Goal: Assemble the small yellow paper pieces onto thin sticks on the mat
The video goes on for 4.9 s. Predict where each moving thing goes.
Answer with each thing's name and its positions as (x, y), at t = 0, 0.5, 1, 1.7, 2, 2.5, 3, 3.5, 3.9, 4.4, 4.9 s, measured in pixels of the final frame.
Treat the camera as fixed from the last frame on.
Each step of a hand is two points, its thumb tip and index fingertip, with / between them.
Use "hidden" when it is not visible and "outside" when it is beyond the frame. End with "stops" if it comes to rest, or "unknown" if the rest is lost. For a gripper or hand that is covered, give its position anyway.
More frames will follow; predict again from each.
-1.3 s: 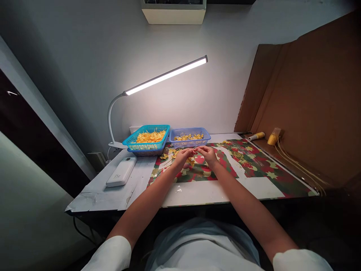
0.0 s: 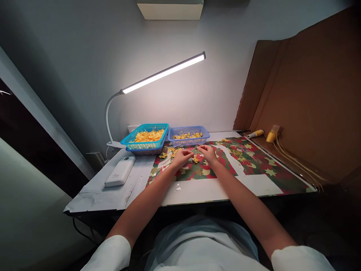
left hand: (195, 154)/(194, 157) (194, 154)/(192, 152) (204, 150)/(201, 148) (198, 151)/(198, 148) (206, 153)/(203, 155) (200, 154)/(198, 156) (201, 155)/(200, 155) (201, 157)/(199, 153) (200, 156)/(197, 152) (197, 156)/(197, 155) (194, 155)/(196, 157)
right hand: (196, 147)/(198, 149) (201, 146)/(201, 148) (200, 144)/(201, 146) (204, 142)/(204, 144) (202, 142)/(202, 143) (209, 139)/(209, 141) (208, 139)/(208, 141) (208, 146)/(208, 141) (199, 155)/(199, 156) (201, 154)/(200, 155) (202, 153)/(201, 154)

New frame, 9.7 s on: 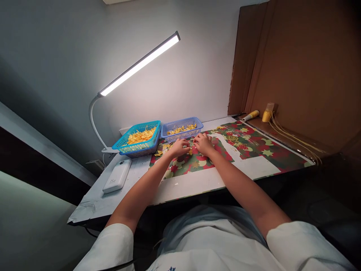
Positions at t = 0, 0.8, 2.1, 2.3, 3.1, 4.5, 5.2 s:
thin stick with yellow paper pieces: (190, 151) (190, 155) (197, 160) (198, 159) (198, 155) (198, 153) (197, 151)
red and black thread snips: hidden hidden hidden hidden (202, 156) (203, 155) (213, 151)
left hand: (189, 148)/(189, 151) (189, 151)/(188, 155) (194, 161)/(196, 154) (195, 160)/(197, 153) (196, 156)/(198, 149) (197, 155)/(199, 149) (197, 153)/(192, 150)
right hand: (194, 143)/(193, 144) (198, 142)/(197, 145) (204, 156)/(211, 164) (205, 157)/(211, 164) (206, 154)/(211, 162) (206, 153)/(212, 162) (211, 149)/(214, 147)

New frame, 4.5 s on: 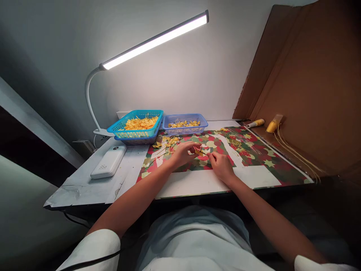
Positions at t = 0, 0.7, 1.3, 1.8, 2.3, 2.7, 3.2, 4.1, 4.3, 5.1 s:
red and black thread snips: (205, 154) (216, 153) (225, 150) stops
left hand: (199, 154)/(202, 148) (199, 152)/(194, 148) (195, 149)/(196, 151) (196, 151)/(197, 150) (196, 149)/(193, 153) (196, 148)/(192, 153) (197, 149)/(193, 152) (198, 150)/(192, 154) (197, 150)/(193, 154) (193, 149)/(194, 148)
right hand: (208, 153)/(213, 163) (213, 150)/(216, 149) (200, 150)/(202, 151) (200, 150)/(202, 156) (201, 149)/(202, 154) (201, 148)/(203, 154) (201, 148)/(202, 153) (204, 151)/(203, 154) (205, 149)/(204, 153) (202, 146)/(207, 154)

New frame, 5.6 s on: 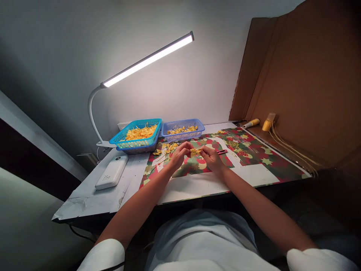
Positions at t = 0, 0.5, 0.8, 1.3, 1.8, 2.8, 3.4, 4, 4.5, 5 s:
red and black thread snips: (221, 152) (221, 152) (221, 152) (221, 152) (221, 152) (206, 147) (201, 151) (201, 150) (201, 151) (205, 145)
left hand: (190, 151)/(192, 150) (196, 154)/(194, 152) (197, 153)/(197, 151) (196, 152)/(196, 149) (198, 156)/(196, 159) (197, 153)/(194, 158) (197, 152)/(195, 158) (197, 152)/(195, 157) (197, 152)/(196, 157) (192, 148)/(196, 152)
right hand: (200, 151)/(202, 157) (200, 150)/(203, 157) (200, 150)/(202, 157) (199, 151)/(203, 158) (199, 154)/(201, 161) (206, 147)/(206, 150) (201, 152)/(203, 157) (201, 152)/(202, 156) (201, 152)/(203, 157) (207, 147)/(206, 152)

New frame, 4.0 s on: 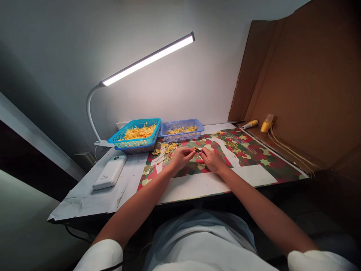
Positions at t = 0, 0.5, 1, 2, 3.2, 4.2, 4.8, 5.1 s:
red and black thread snips: (200, 151) (200, 151) (204, 145) (202, 152) (202, 153) (211, 148) (209, 149) (215, 146)
left hand: (196, 152)/(195, 158) (196, 153)/(195, 158) (191, 148)/(195, 152) (197, 158)/(198, 149) (196, 158)/(197, 149) (196, 155)/(196, 151) (197, 155)/(195, 156) (198, 152)/(195, 155)
right hand: (200, 153)/(202, 157) (201, 152)/(202, 157) (206, 147)/(205, 152) (203, 155)/(202, 153) (203, 156)/(201, 153) (201, 153)/(207, 152) (201, 153)/(211, 155) (202, 150)/(210, 152)

